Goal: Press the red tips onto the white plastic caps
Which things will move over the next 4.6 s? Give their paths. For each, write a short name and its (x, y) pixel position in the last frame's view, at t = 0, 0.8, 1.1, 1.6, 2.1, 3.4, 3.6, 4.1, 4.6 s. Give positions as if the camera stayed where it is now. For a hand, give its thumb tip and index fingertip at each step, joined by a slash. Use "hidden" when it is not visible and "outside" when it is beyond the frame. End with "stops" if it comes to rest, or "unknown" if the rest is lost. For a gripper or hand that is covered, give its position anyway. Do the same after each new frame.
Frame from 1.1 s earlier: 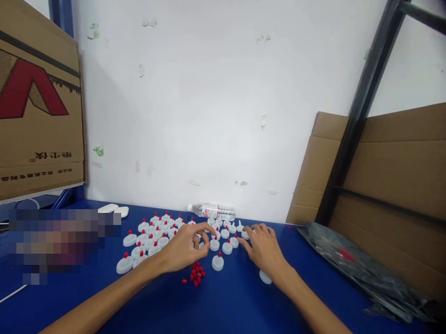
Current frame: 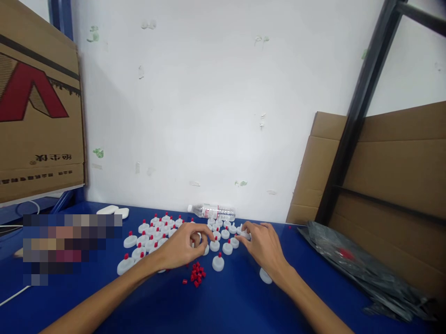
white plastic cap: (245, 234) (243, 234) (235, 232) (222, 249) (224, 247) hidden hidden hidden (229, 229)
left hand: (208, 244)/(213, 245) (165, 270)/(169, 270) (188, 245)/(191, 248) (218, 243)/(214, 244) (217, 241)/(213, 241) (221, 248)/(228, 248) (220, 246)/(225, 246) (221, 241)/(223, 252) (205, 234)/(211, 228)
right hand: (239, 235)/(243, 232) (239, 233)/(240, 232) (234, 233)/(230, 232) (220, 257)/(216, 246) (222, 254)/(218, 244) (221, 256)/(212, 252) (218, 260)/(210, 250) (221, 259)/(209, 248) (236, 233)/(229, 225)

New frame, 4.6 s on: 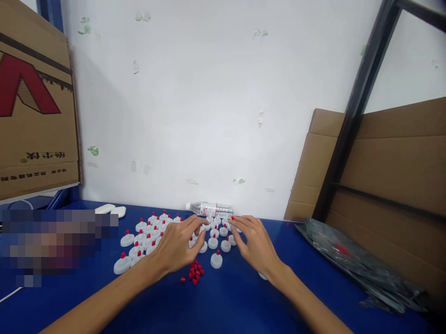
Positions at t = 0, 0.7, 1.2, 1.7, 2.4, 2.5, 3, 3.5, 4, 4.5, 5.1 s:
left hand: (203, 232)/(209, 226) (203, 232)/(208, 230) (201, 233)/(211, 220) (201, 236)/(212, 220) (204, 239)/(213, 223) (204, 240)/(213, 226) (208, 259)/(207, 257) (209, 264)/(201, 261) (207, 265)/(202, 263) (198, 271)/(205, 264) (202, 272)/(203, 274)
right hand: (234, 230)/(227, 222) (232, 235)/(232, 236) (248, 238)/(250, 235) (251, 238)/(247, 234) (248, 237)/(247, 230) (247, 237)/(247, 230) (244, 235)/(244, 230) (243, 236)/(244, 231) (242, 237)/(243, 231) stops

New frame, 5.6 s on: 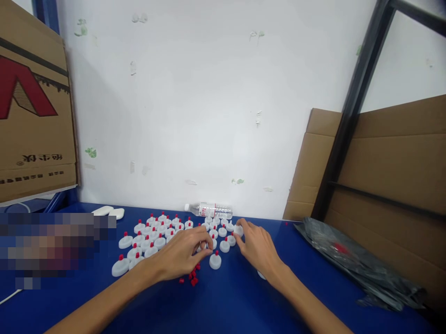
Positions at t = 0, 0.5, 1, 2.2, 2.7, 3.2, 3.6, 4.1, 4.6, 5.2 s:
white plastic cap: (238, 230) (224, 239) (225, 238) hidden (218, 245) (221, 246) (221, 245) (234, 235) (241, 237) (237, 245)
small red tip: hidden hidden hidden hidden hidden hidden (214, 240) (226, 234) (237, 233) (238, 238)
left hand: (211, 250)/(210, 251) (212, 244)/(217, 240) (211, 242)/(216, 240) (217, 255)/(207, 257) (215, 255)/(206, 258) (213, 245)/(210, 247) (212, 243)/(210, 245) (214, 255)/(212, 253) (217, 276)/(215, 262) (206, 249)/(205, 257)
right hand: (237, 233)/(239, 227) (222, 244)/(216, 230) (220, 244)/(216, 231) (212, 265)/(208, 240) (212, 264)/(209, 241) (216, 254)/(213, 242) (216, 253)/(214, 242) (229, 235)/(226, 233) (240, 234)/(240, 233) (240, 230)/(242, 235)

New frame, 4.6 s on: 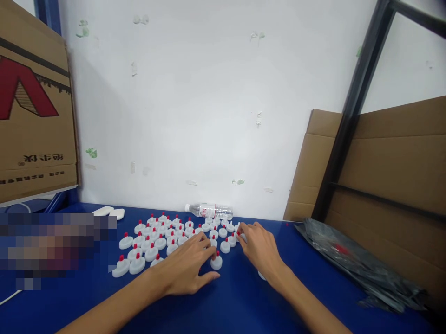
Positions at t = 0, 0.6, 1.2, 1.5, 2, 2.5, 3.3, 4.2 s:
white plastic cap: (241, 238) (237, 246) stops
white plastic cap: hidden hidden hidden hidden (241, 222) (224, 241) (217, 242) (213, 264)
small red tip: hidden hidden hidden (196, 256) hidden hidden (210, 237) hidden
left hand: (217, 277)/(215, 263) (207, 249)/(205, 258) (202, 260)/(200, 266) (203, 259)/(199, 267) (206, 239)/(206, 245) (210, 233)/(212, 235) (215, 237)/(215, 231) (216, 250)/(223, 241)
right hand: (240, 235)/(241, 234) (241, 231)/(242, 236) (240, 230)/(237, 224) (238, 232)/(235, 226) (243, 223)/(238, 221) (222, 247)/(218, 243) (222, 250)/(214, 249) (211, 267)/(201, 253)

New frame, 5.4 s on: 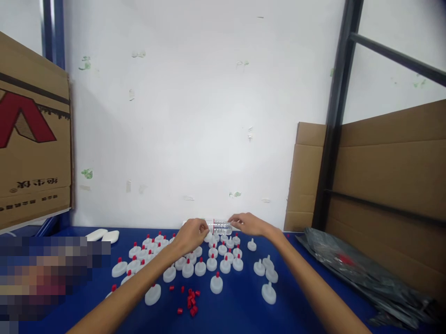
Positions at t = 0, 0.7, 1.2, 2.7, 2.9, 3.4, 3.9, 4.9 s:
white plastic cap: hidden (222, 227) (220, 231) (200, 232) (205, 231) (206, 235) hidden hidden
white plastic cap: hidden hidden hidden hidden hidden hidden (208, 235) (198, 227)
left hand: (209, 230)/(209, 234) (173, 276)/(176, 285) (177, 276)/(177, 279) (198, 228)/(202, 230) (201, 227)/(206, 234) (190, 224)/(191, 235) (192, 245)/(189, 256) (195, 225)/(195, 225)
right hand: (230, 224)/(228, 224) (221, 233)/(220, 228) (217, 238)/(215, 231) (199, 238)/(191, 230) (199, 230)/(193, 234) (205, 228)/(205, 229) (205, 231)/(209, 229) (194, 227)/(194, 226)

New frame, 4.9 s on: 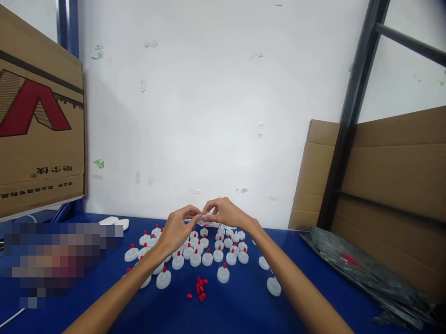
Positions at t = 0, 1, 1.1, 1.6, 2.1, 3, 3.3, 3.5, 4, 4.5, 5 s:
white plastic cap: (208, 219) (247, 267) (247, 267) (247, 267) (250, 266) (229, 248) (221, 242) (220, 243) (223, 245) (225, 251) (224, 222)
small red tip: (201, 216) hidden hidden outside (283, 297) (242, 234) (229, 240) (229, 241) (231, 246) (233, 250) hidden
left hand: (205, 217)/(205, 217) (203, 214)/(204, 211) (205, 215)/(206, 215) (228, 241)/(229, 244) (255, 274)/(248, 262) (226, 251)/(235, 241) (220, 249)/(226, 231) (222, 252)/(228, 234) (227, 254)/(227, 232) (234, 259)/(232, 245) (202, 224)/(210, 218)
right hand: (203, 219)/(204, 218) (207, 207)/(207, 205) (209, 205)/(208, 203) (279, 241)/(291, 255) unknown

